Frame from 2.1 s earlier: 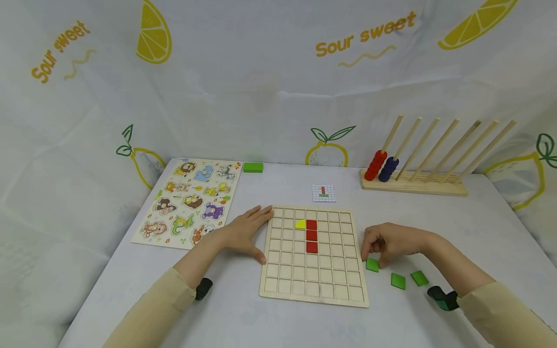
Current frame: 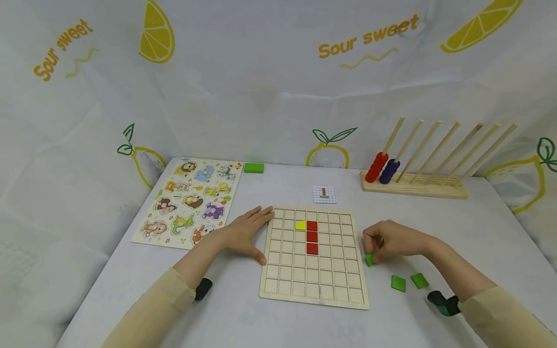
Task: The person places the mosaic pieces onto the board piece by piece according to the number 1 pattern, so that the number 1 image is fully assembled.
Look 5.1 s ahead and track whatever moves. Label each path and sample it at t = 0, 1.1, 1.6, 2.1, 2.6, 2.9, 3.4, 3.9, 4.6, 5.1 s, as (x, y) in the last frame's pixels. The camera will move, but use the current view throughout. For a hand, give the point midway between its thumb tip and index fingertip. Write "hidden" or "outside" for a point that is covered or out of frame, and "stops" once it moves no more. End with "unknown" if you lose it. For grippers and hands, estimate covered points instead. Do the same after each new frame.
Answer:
green square mosaic tile: (370, 260) (329, 252) (309, 253) (301, 254) (299, 257) stops
right hand: (381, 260) (335, 254) (315, 253) (306, 252) (305, 257) (304, 258) (306, 259) (306, 257) (336, 240) (365, 245)

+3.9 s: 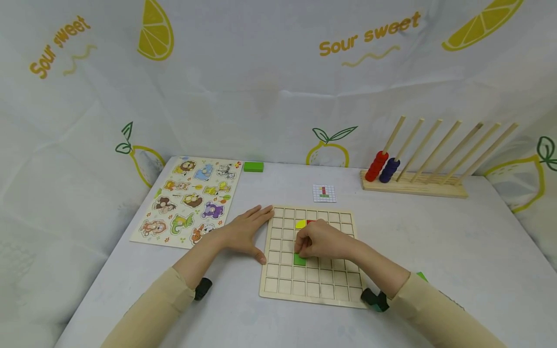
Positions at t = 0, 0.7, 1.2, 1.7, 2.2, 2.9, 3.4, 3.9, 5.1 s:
green square mosaic tile: (398, 282) (398, 282) (398, 282) (398, 282) (398, 282) (399, 283) (397, 278) (391, 273) (359, 256)
right hand: (306, 256) (337, 239) (365, 244) (385, 264) (402, 284) (405, 291) (403, 284) (398, 276) (362, 261)

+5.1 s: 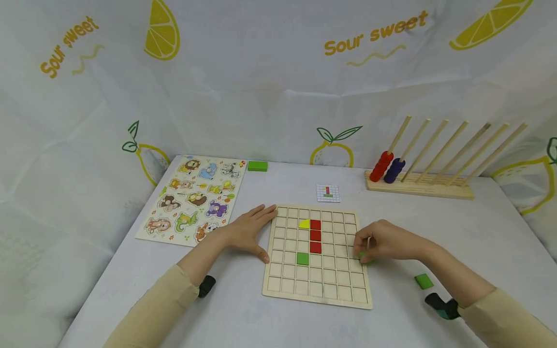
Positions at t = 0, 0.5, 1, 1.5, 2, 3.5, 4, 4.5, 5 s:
green square mosaic tile: (362, 256) (343, 253) (327, 251) (319, 254) (314, 258) stops
right hand: (366, 261) (347, 258) (332, 257) (323, 259) (319, 261) (326, 249) (345, 243) (372, 247) (397, 256)

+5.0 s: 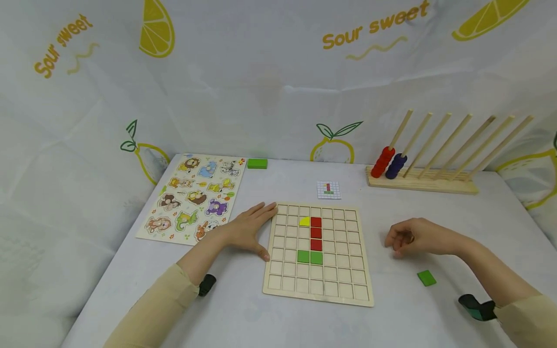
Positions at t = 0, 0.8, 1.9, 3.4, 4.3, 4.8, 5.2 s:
green square mosaic tile: (426, 277) (426, 277) (418, 273) (380, 252) (343, 245) (333, 247) (328, 254)
right hand: (399, 253) (426, 277) (422, 276) (385, 255) (348, 246) (339, 250) (336, 255)

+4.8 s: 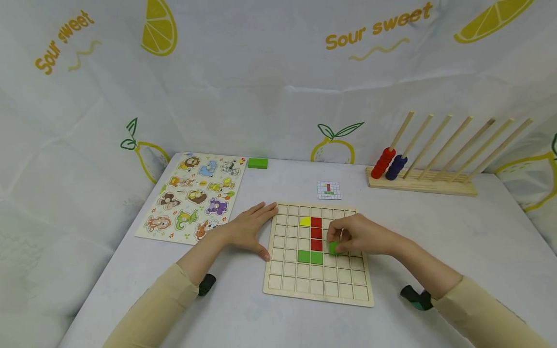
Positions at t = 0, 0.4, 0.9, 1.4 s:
green square mosaic tile: (334, 247) (329, 254) (329, 258) (329, 259)

